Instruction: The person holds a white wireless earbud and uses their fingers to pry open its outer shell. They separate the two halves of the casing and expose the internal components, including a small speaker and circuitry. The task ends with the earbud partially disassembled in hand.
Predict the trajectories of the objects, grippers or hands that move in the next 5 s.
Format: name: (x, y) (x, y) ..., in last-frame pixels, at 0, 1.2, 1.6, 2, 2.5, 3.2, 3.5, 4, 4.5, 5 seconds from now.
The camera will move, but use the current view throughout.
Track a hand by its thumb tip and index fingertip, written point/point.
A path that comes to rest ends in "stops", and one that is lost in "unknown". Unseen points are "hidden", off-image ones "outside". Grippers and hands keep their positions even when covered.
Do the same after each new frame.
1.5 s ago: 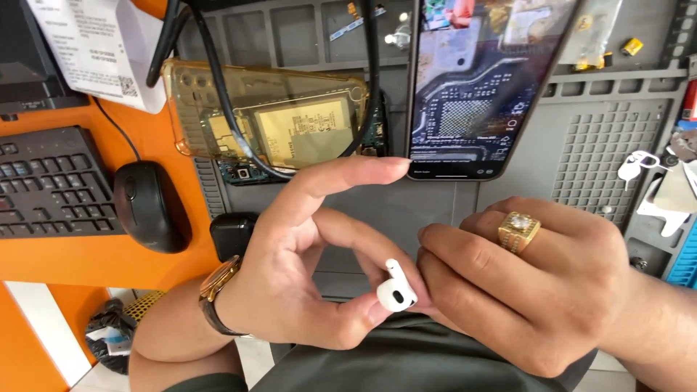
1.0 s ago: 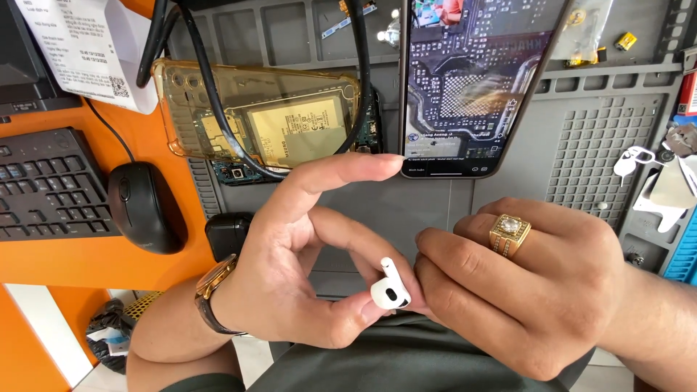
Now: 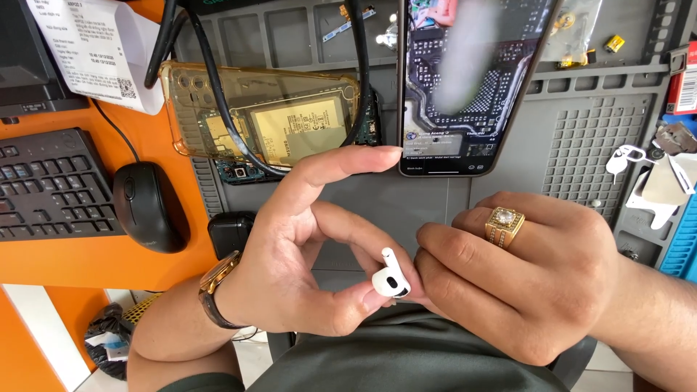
white wireless earbud: (390, 278) (391, 282) (391, 283) (391, 285) (395, 301) (395, 300) (380, 277) (382, 287) (385, 277) (385, 279)
left hand: (388, 290)/(389, 156) (385, 293)/(388, 158) (385, 293)/(388, 161) (387, 295)/(391, 162) (392, 310)/(400, 169) (392, 310)/(400, 171) (381, 285)/(369, 150) (379, 293)/(374, 161) (383, 284)/(378, 154) (384, 287)/(377, 155)
right hand: (408, 274)/(441, 263) (410, 277)/(443, 268) (410, 279)/(441, 267) (411, 281)/(442, 269) (407, 294)/(455, 287) (408, 296)/(454, 283) (447, 185)/(474, 207) (449, 190)/(474, 196) (420, 215)/(460, 227) (418, 219)/(463, 234)

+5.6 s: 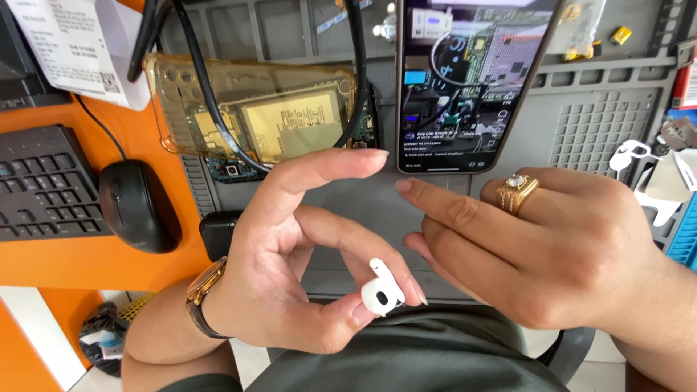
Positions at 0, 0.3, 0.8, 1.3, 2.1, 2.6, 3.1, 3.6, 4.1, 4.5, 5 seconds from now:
left hand: (379, 298)/(371, 159) (382, 301)/(375, 161) (383, 300)/(378, 164) (386, 300)/(382, 163) (392, 295)/(386, 164) (388, 298)/(383, 164) stops
right hand: (416, 231)/(456, 240) (422, 252)/(447, 255) (413, 289)/(442, 283) (413, 300)/(448, 291) (408, 312)/(449, 298) (411, 313)/(455, 299) (414, 314)/(450, 294) (413, 313)/(457, 299) (412, 313)/(455, 298) (411, 312)/(459, 301) (411, 313)/(460, 302)

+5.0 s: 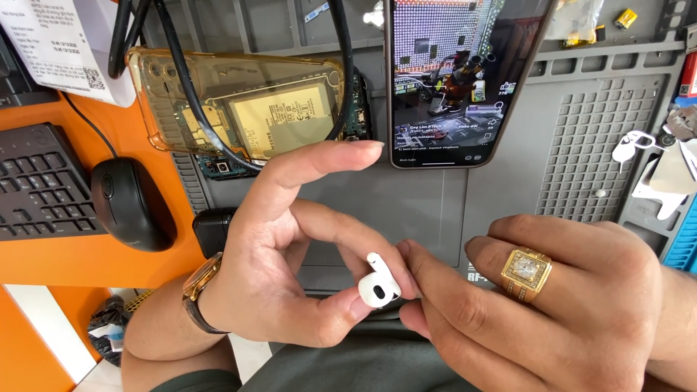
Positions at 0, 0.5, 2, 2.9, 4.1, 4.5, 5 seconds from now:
white wireless earbud: (378, 285) (379, 286) (380, 289) (375, 264) (380, 260) (383, 269) (387, 298)
left hand: (375, 292)/(367, 153) (375, 293)/(368, 155) (374, 295)/(366, 157) (372, 280)/(362, 139) (363, 283)/(369, 142) (369, 299)/(381, 164) (376, 325)/(403, 241)
right hand: (397, 310)/(448, 298) (398, 310)/(447, 298) (398, 311)/(444, 295) (389, 280)/(429, 263) (394, 287)/(396, 254) (395, 301)/(410, 266) (420, 330)/(412, 286)

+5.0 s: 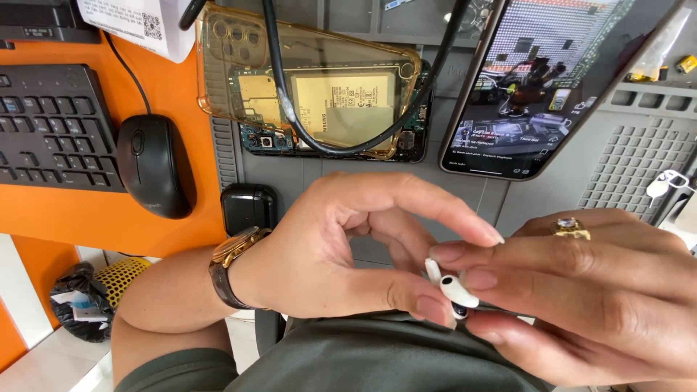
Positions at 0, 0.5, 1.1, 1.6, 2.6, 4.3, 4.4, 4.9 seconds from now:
white wireless earbud: (454, 289) (460, 296) (465, 301) (465, 305) (467, 294) (444, 355) (449, 350) (440, 301)
left hand: (449, 312)/(483, 234) (447, 316)/(475, 271) (447, 319)/(471, 278) (444, 319)/(470, 282) (455, 308)/(475, 274) (429, 359)/(462, 331) (432, 357)/(459, 321) (434, 332)/(461, 261)
right hand: (477, 325)/(481, 279) (513, 318)/(492, 294) (515, 323)/(502, 301) (474, 331)/(516, 305) (482, 313)/(483, 296) unknown

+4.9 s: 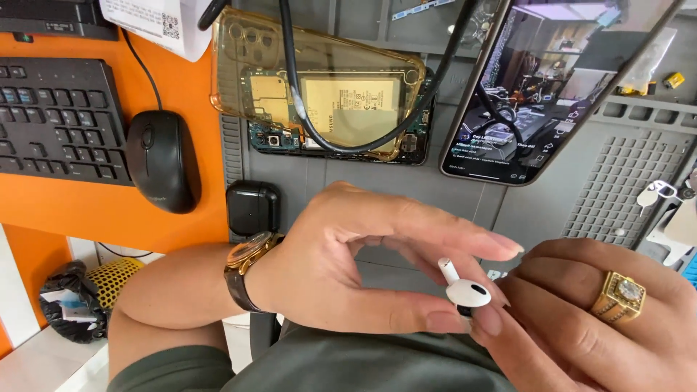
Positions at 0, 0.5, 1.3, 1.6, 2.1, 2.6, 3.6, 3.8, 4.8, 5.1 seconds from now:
white wireless earbud: (465, 291) (452, 272) (439, 267) (436, 259) (408, 216) (445, 328) (449, 348) (444, 291) (461, 257) (460, 257)
left hand: (460, 320)/(491, 249) (441, 287)/(489, 201) (432, 278)/(470, 167) (435, 279)/(437, 85) (408, 225)/(399, 34) (431, 342)/(485, 302) (436, 356)/(489, 305) (431, 300)/(410, 75) (430, 272)/(442, 83) (431, 271)/(445, 84)
right hand: (480, 311)/(483, 305) (468, 294)/(469, 291) (459, 295)/(487, 286) (458, 285)/(502, 291) (460, 306)/(512, 304) (457, 316)/(514, 312) (479, 334)/(505, 308) (452, 321)/(507, 301) (489, 260)/(447, 231) (491, 255)/(449, 232)

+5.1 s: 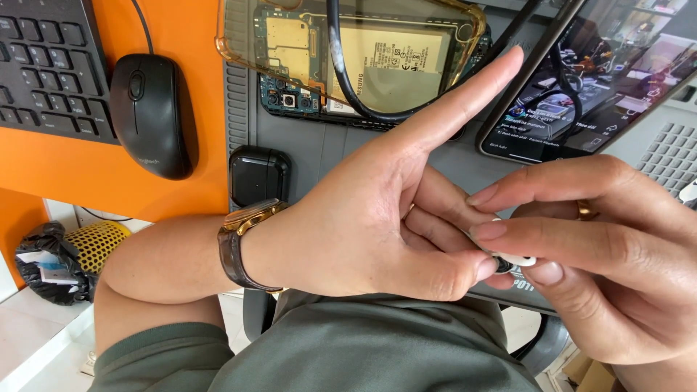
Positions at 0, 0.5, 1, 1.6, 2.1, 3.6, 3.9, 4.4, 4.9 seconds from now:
white wireless earbud: (513, 259) (502, 274) (497, 296) (500, 279) (497, 277) (530, 247) (531, 251) (521, 252) (515, 229)
left hand: (485, 276)/(512, 54) (482, 294)/(537, 77) (481, 309)/(533, 93) (479, 294)/(535, 99) (481, 295)/(540, 95) (498, 263)/(509, 225) (496, 268)/(500, 240) (506, 269)/(490, 241) (488, 240)/(477, 215)
right hand: (548, 259)/(493, 228) (538, 268)/(497, 245) (534, 285)/(480, 259) (541, 288)/(486, 261) (531, 276)/(486, 249) (569, 231)/(543, 210) (566, 231)/(545, 211) (551, 236)/(534, 206) (574, 213)/(557, 186)

